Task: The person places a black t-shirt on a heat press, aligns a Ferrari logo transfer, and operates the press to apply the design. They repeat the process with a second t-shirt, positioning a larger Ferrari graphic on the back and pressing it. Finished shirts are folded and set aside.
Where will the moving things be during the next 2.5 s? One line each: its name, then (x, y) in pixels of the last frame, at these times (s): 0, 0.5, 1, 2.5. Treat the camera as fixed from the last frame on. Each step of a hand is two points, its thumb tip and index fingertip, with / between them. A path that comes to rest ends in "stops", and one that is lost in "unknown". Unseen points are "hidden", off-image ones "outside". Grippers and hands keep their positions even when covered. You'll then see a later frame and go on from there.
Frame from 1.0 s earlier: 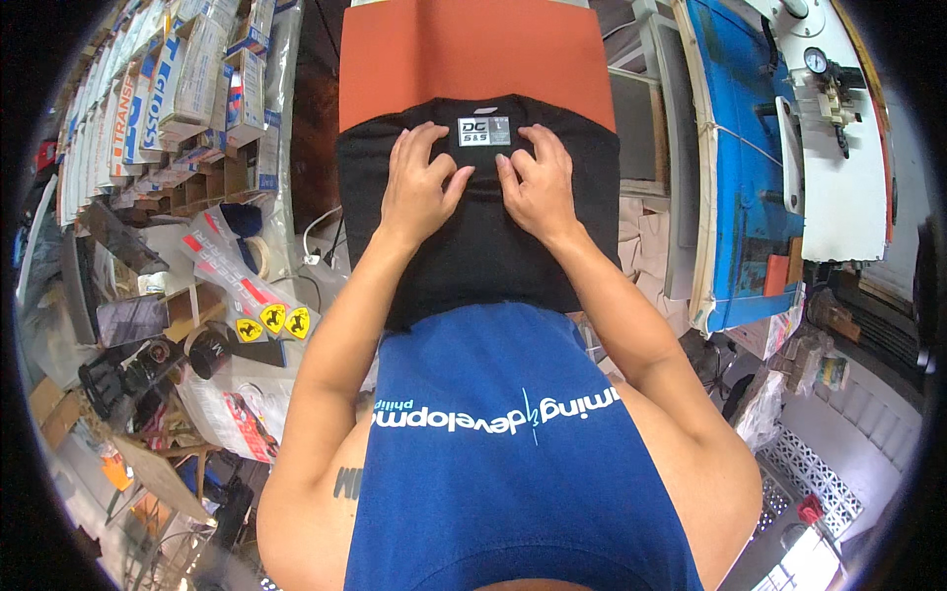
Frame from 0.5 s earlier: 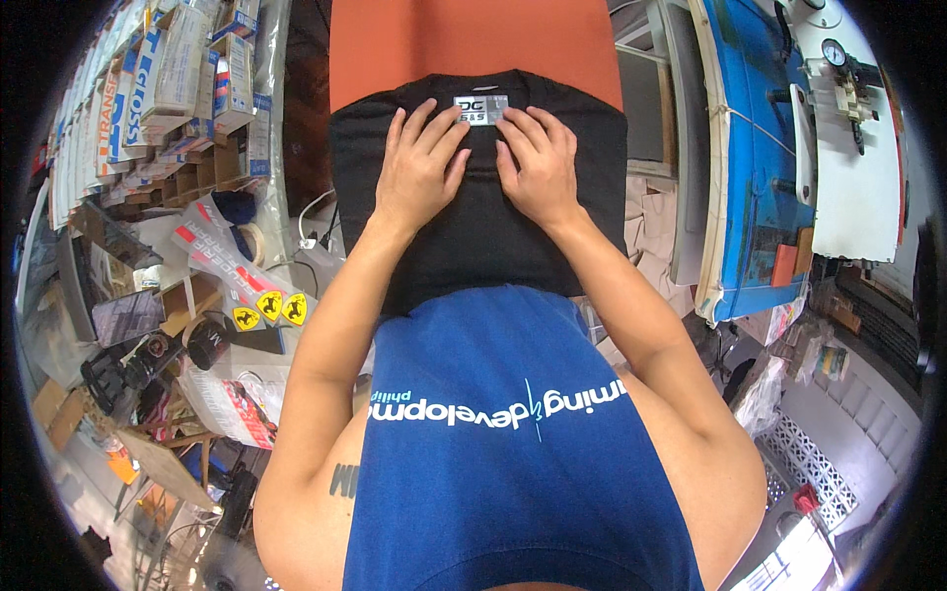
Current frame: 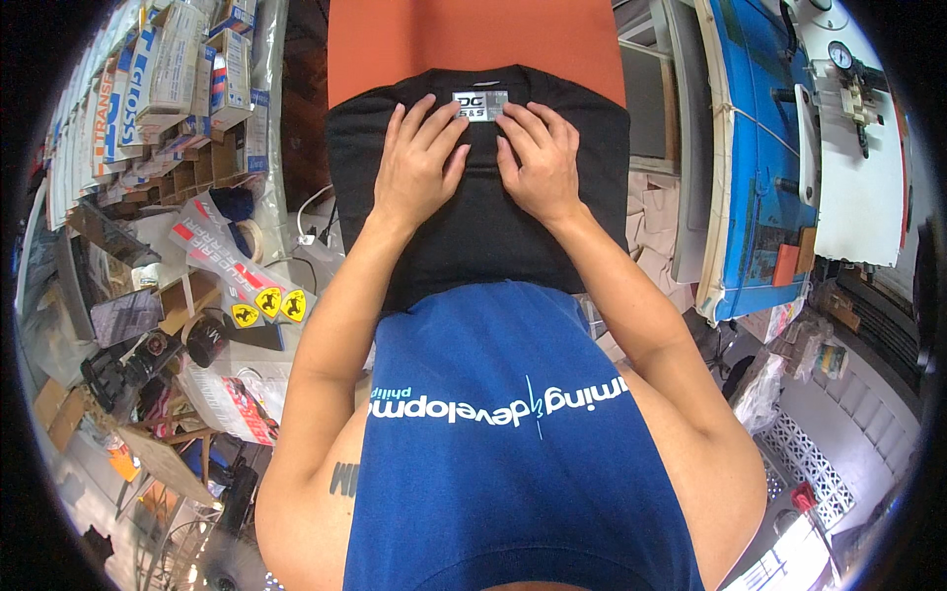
blue heat press head with white control box: (783, 155) (783, 155) (783, 155) (570, 204)
small silver neck label transfer: (479, 105) (479, 106) (448, 173) hidden
left hand: (463, 149)/(465, 121) (460, 148)/(466, 121) (452, 394)/(494, 297) (402, 493)/(416, 458)
right hand: (501, 144)/(501, 119) (502, 144)/(502, 119) (779, 212)/(784, 220) (603, 235)/(782, 245)

